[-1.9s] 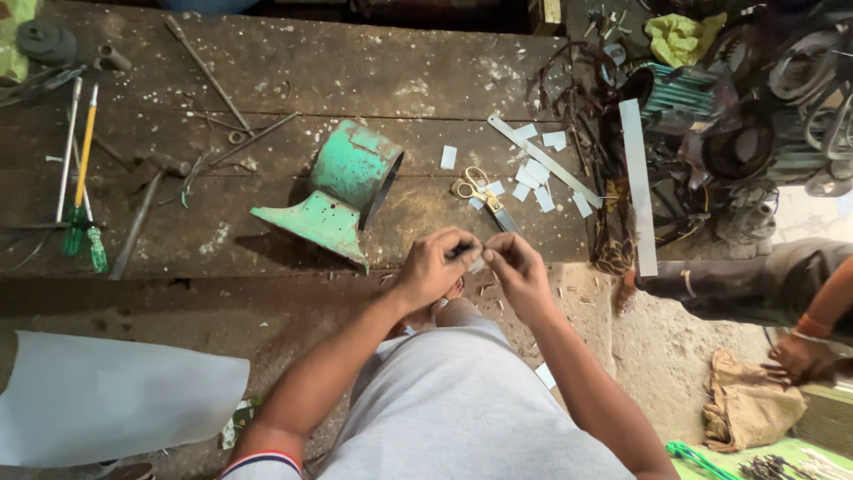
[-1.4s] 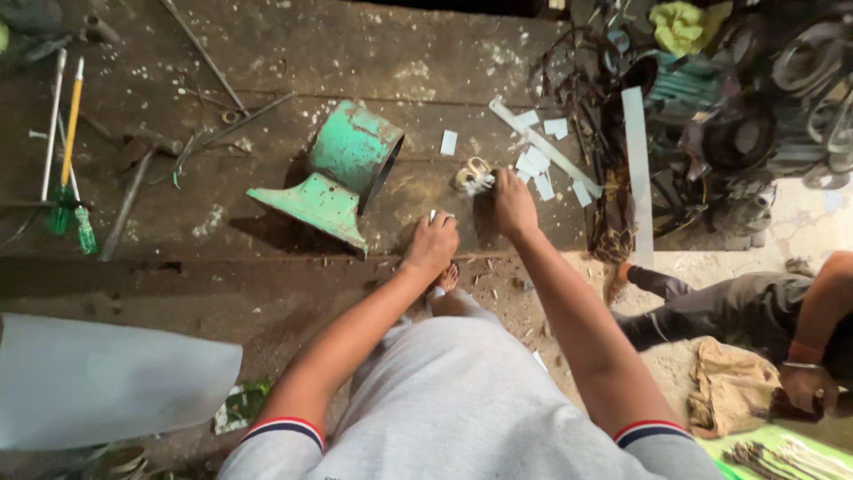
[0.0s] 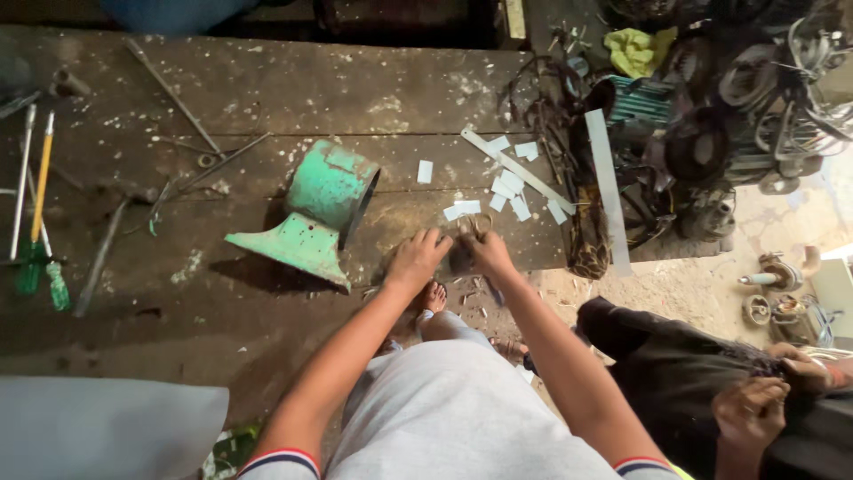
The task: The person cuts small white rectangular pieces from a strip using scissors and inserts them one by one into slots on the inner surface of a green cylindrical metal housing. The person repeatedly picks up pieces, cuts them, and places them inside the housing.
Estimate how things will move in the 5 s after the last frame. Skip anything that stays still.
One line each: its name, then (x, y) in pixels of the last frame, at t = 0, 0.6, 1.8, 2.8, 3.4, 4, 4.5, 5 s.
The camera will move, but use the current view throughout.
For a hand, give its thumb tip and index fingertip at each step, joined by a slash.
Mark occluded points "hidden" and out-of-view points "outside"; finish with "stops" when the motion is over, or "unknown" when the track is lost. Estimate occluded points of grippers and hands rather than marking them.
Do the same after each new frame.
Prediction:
gold-handled scissors: (480, 248) (492, 254) (468, 256) (456, 223) (479, 220) stops
small white rectangular piece: (439, 245) (456, 253) (422, 239) (420, 235) (413, 240) (353, 216) stops
left hand: (439, 253)/(447, 244) (449, 242)/(447, 240) (430, 262)/(433, 245) (439, 257)/(442, 248) (403, 237)/(399, 229) (336, 193)/(328, 174) (337, 196)/(328, 179) (339, 198)/(329, 181)
right hand: (456, 227)/(454, 238) (464, 250)/(467, 245) (446, 243)/(447, 227) (448, 221)/(454, 209) (417, 252)/(414, 229) (355, 220)/(355, 210) (348, 214)/(351, 209) (349, 222)/(356, 208)

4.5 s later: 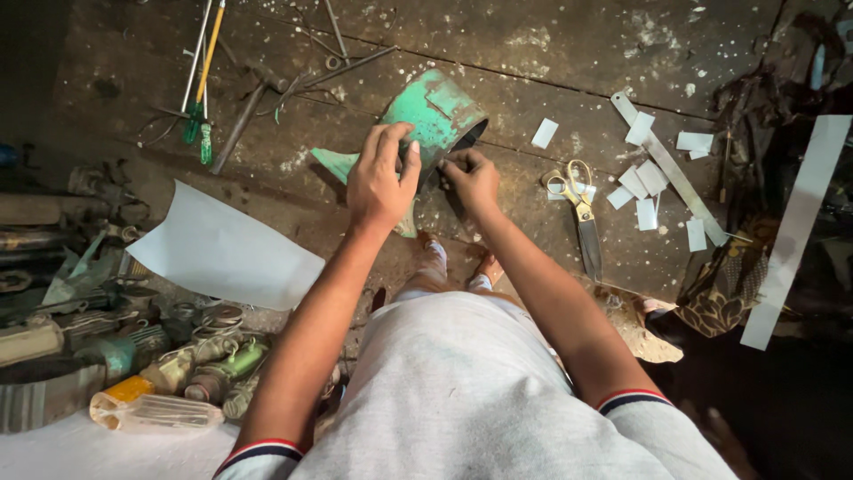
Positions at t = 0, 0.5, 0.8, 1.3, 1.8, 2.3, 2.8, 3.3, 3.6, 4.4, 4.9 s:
small white rectangular piece: hidden hidden hidden hidden (649, 175) (654, 183) (632, 197) (550, 270) (537, 271) (518, 288) (505, 299)
left hand: (414, 144)/(409, 123) (416, 146)/(411, 125) (416, 145)/(410, 126) (418, 145)/(412, 127) (415, 148)/(410, 129) (438, 178)/(435, 165) (524, 244)/(524, 225) (540, 265)/(552, 250) (531, 261)/(540, 251) (509, 278)/(510, 267) (490, 310)/(497, 289)
right hand: (439, 158)/(446, 154) (437, 167)/(450, 153) (436, 164)/(455, 154) (452, 180)/(469, 171) (640, 183)/(653, 168) (636, 187)/(656, 174) (612, 190)/(625, 180) (563, 270)/(570, 259) (551, 283)/(557, 269) (534, 287)/(536, 281) (526, 307)/(526, 300)

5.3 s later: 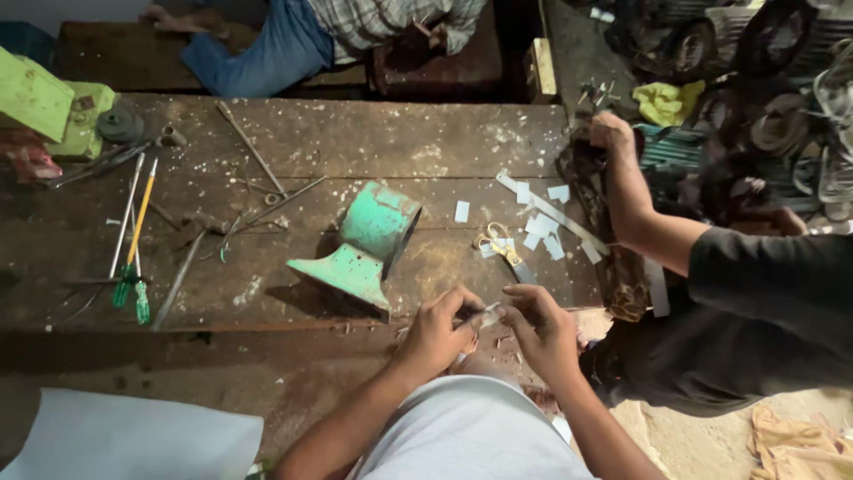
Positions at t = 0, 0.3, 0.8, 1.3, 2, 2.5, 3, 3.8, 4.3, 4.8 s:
gold-handled scissors: (512, 256) (512, 256) (512, 256) (512, 256) (501, 250) (482, 282) (487, 277) (519, 282) (512, 277) (497, 276)
small white rectangular piece: (489, 315) (480, 313) (485, 325) (488, 314) (448, 272) (461, 266) (461, 265) (489, 286) (479, 282) (471, 278)
left hand: (485, 317)/(481, 305) (475, 310)/(481, 299) (487, 315)/(489, 306) (484, 307)/(484, 306) (471, 286)/(467, 283) (462, 296)/(468, 275) (462, 296)/(470, 275) (485, 280)/(472, 270) (486, 276)/(483, 276) (479, 301)/(483, 277)
right hand: (502, 310)/(504, 296) (497, 320)/(495, 307) (494, 313)/(502, 311) (498, 312)/(499, 304) (499, 251)/(503, 226) (483, 272)/(478, 256) (481, 275)/(474, 263) (493, 278)/(494, 278) (497, 266)/(510, 266) (486, 273)/(486, 263)

